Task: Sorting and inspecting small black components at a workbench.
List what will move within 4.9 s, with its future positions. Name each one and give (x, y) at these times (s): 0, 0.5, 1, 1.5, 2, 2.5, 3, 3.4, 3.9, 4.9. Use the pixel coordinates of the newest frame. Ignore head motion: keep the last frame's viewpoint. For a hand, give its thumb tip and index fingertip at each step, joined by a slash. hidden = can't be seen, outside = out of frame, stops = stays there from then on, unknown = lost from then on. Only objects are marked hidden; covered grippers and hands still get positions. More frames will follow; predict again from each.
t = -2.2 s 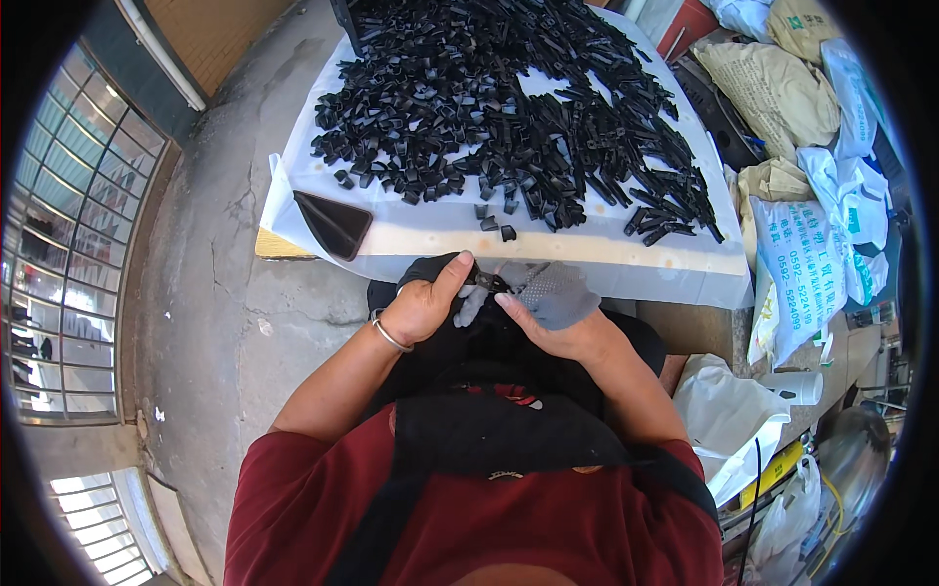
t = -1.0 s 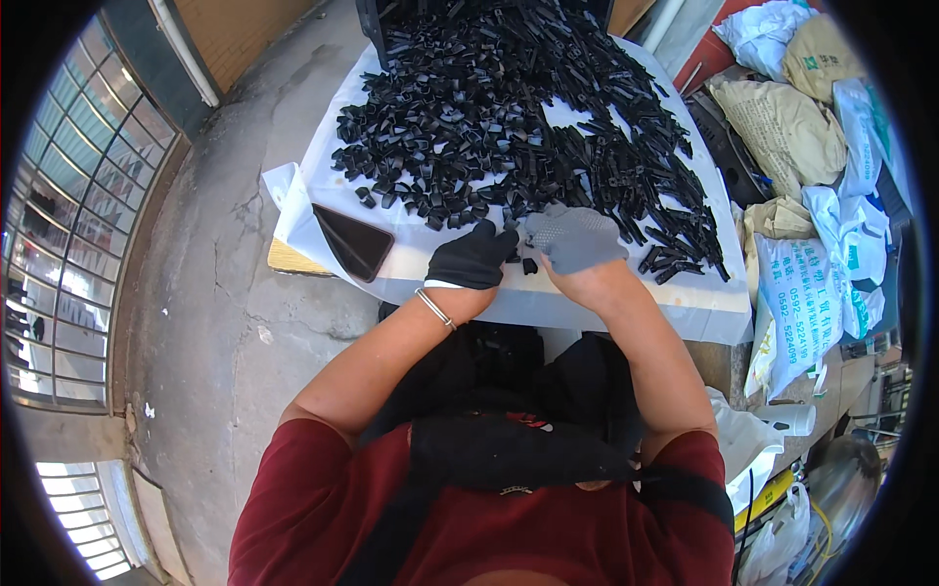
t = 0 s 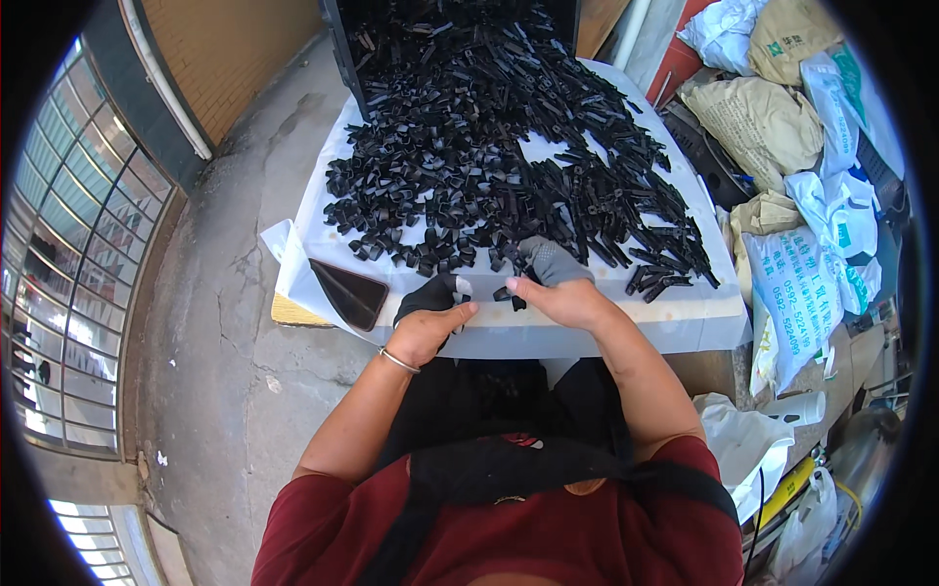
long black plastic piece: (518, 261) (520, 322) (495, 331) (497, 341) (496, 346) (496, 347) hidden hidden hidden hidden
left hand: (469, 294)/(476, 287) (496, 350)/(501, 329) (459, 313)/(479, 325) (471, 319)/(483, 332) (479, 322)/(486, 336) (485, 323)/(484, 334) (434, 289)/(423, 270) (443, 282)/(448, 266) (447, 272)/(452, 257) (472, 284)/(483, 291)
right hand: (515, 267)/(515, 250) (505, 339)/(501, 323) (498, 352)/(502, 326) (505, 360)/(509, 335) (504, 361)/(511, 337) (499, 361)/(504, 337) (494, 279)/(495, 263) (458, 208)/(448, 211) (458, 208)/(446, 197) (517, 209)/(537, 201)

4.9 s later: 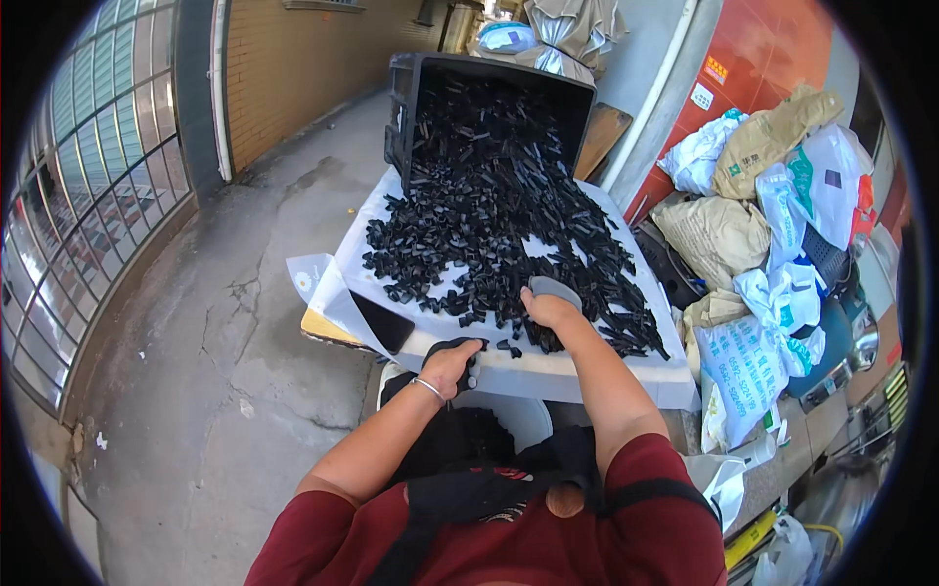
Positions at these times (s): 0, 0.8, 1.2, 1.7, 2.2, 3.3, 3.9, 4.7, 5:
long black plastic piece: hidden (512, 359) (506, 392) (537, 371) (521, 385) hidden hidden hidden hidden
left hand: (480, 338)/(484, 348) (512, 355)/(513, 359) (501, 397)/(492, 396) (506, 351)/(505, 367) (530, 364)/(517, 379) (512, 375)/(515, 376) (499, 385)/(499, 376) (509, 359)/(502, 371) (497, 369)/(492, 379)
right hand: (519, 289)/(533, 288) (520, 368)/(521, 357) (523, 395)/(517, 382) (539, 381)/(539, 373) (521, 396)/(526, 382) (550, 346)/(559, 335) (517, 382)/(519, 362) (515, 387)/(520, 383) (503, 390)/(506, 378)

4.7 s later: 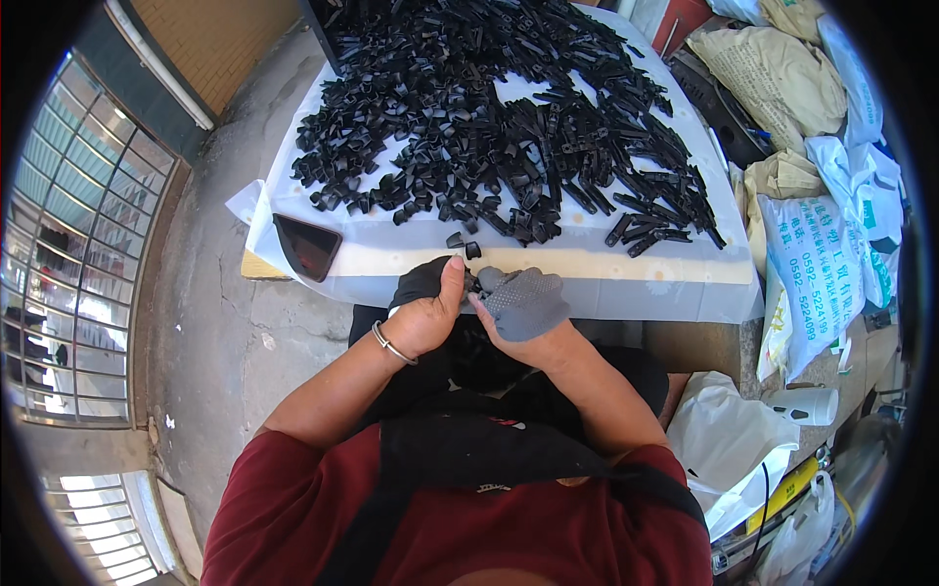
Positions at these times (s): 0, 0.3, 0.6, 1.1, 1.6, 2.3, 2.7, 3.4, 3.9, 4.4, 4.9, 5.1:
long black plastic piece: (474, 284) (459, 297) (451, 295) (454, 283) (440, 313) hidden hidden hidden hidden hidden hidden hidden
long black plastic piece: hidden hidden hidden hidden hidden hidden (484, 238) (470, 290) (473, 285) (477, 286) (461, 297) hidden
left hand: (459, 263)/(463, 274) (447, 278)/(451, 287) (437, 277)/(446, 289) (423, 254)/(447, 275) (432, 235)/(459, 258) (436, 276)/(452, 261) (456, 295)/(460, 261) (451, 305)/(461, 278) (452, 263)/(458, 280) (450, 258)/(462, 276) (458, 274)/(449, 290) (466, 272)/(444, 261)
right hand: (475, 300)/(487, 291) (458, 306)/(463, 289) (453, 312)/(458, 289) (461, 301)/(474, 281) (445, 324)/(450, 300) (499, 227)/(510, 213) (501, 253)/(506, 230) (458, 308)/(471, 290) (481, 300)/(492, 279) (486, 306)/(499, 282) (465, 313)/(473, 291) (576, 233)/(582, 226)

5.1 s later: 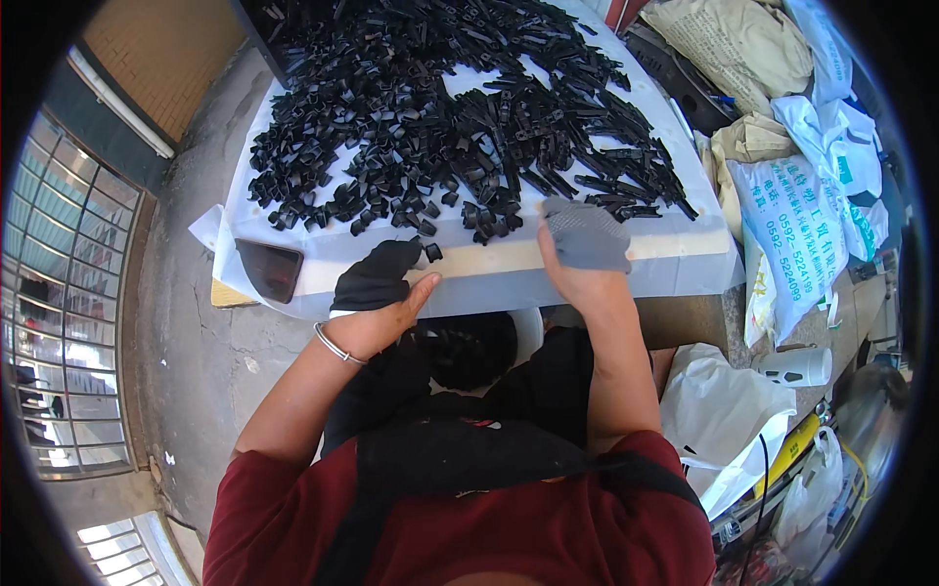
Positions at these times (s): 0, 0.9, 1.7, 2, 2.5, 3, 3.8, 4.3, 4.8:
long black plastic piece: hidden hidden (458, 222) (459, 230) (463, 245) (449, 267) hidden hidden hidden
long black plastic piece: hidden hidden hidden hidden hidden hidden (479, 221) (466, 246) (455, 249)
left hand: (431, 275)/(408, 265) (437, 227)/(437, 216) (435, 219)/(442, 203) (434, 228)/(448, 212) (432, 229)/(448, 221) (440, 231)/(459, 241) (404, 176)/(411, 187) (446, 238)/(455, 249) (427, 224)/(433, 241)
right hand: (541, 222)/(547, 213) (544, 221)/(549, 200) (455, 232)/(461, 210) (453, 239)/(457, 218) (456, 254)/(462, 233) (457, 280)/(454, 247) (475, 234)/(483, 213) (465, 256)/(467, 234) (467, 269)/(476, 257)

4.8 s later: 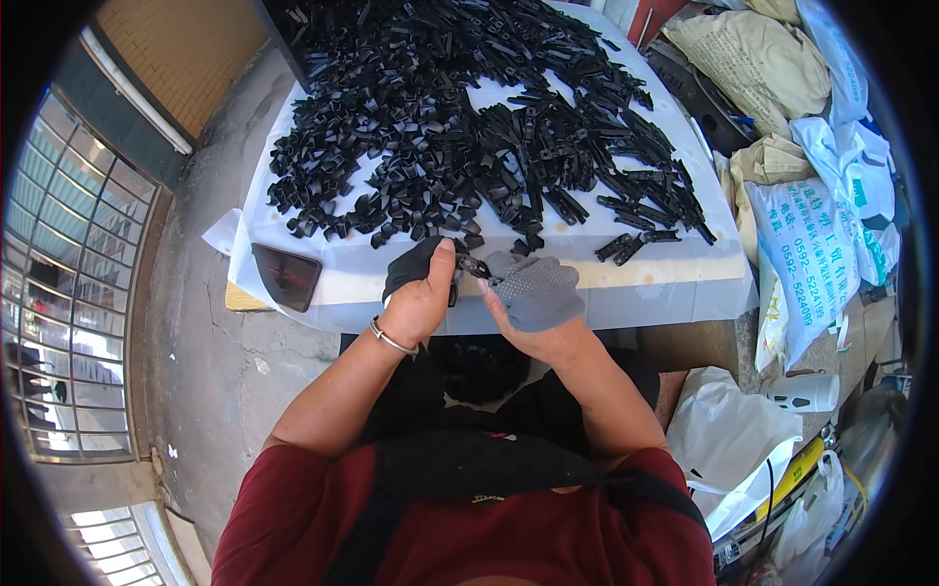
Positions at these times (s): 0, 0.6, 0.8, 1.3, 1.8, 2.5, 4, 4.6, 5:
long black plastic piece: hidden hidden hidden (553, 223) (479, 283) (470, 276) (462, 291) hidden hidden
left hand: (447, 241)/(452, 258) (451, 274)/(453, 249) (455, 274)/(462, 245) (456, 268)/(467, 248) (460, 281)/(467, 271) (446, 251)/(453, 276) (445, 270)/(445, 290) (432, 266)/(422, 256) (427, 260)/(427, 249)
right hand: (485, 287)/(494, 275) (521, 251)/(532, 235) (562, 221)/(566, 208) (553, 234)/(558, 209) (486, 293)/(490, 267) (482, 297)/(492, 275) (471, 312)/(482, 293) (540, 237)/(538, 227) (545, 242)/(542, 221)

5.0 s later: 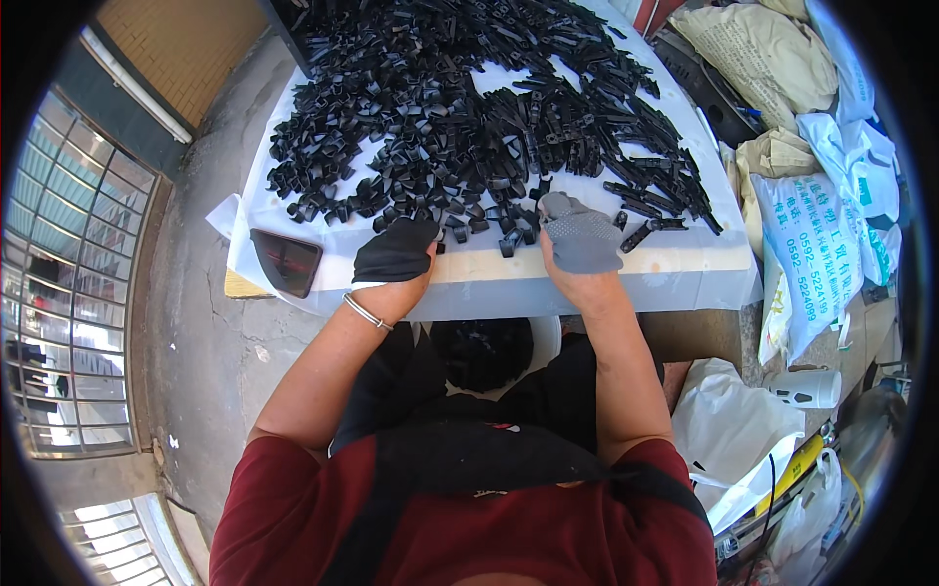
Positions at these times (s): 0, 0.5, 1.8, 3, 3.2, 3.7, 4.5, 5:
long black plastic piece: hidden hidden (478, 268) (471, 283) (465, 284) (464, 281) (474, 331) hidden
long black plastic piece: hidden (545, 194) (545, 194) (545, 194) (545, 194) (545, 194) (545, 194) (516, 228)
left hand: (430, 245)/(431, 233) (427, 238)/(423, 226) (439, 248)/(456, 268) (450, 253)/(453, 277) (447, 255)/(453, 276) (434, 255)/(456, 277) (471, 256)/(449, 254) (492, 260)/(489, 253)
right hand: (550, 227)/(548, 207) (529, 244)/(534, 227) (482, 296)/(492, 272) (481, 302)/(489, 283) (475, 303)/(487, 293) (460, 309)/(470, 285) (484, 316)/(491, 293) (557, 204)/(547, 187)

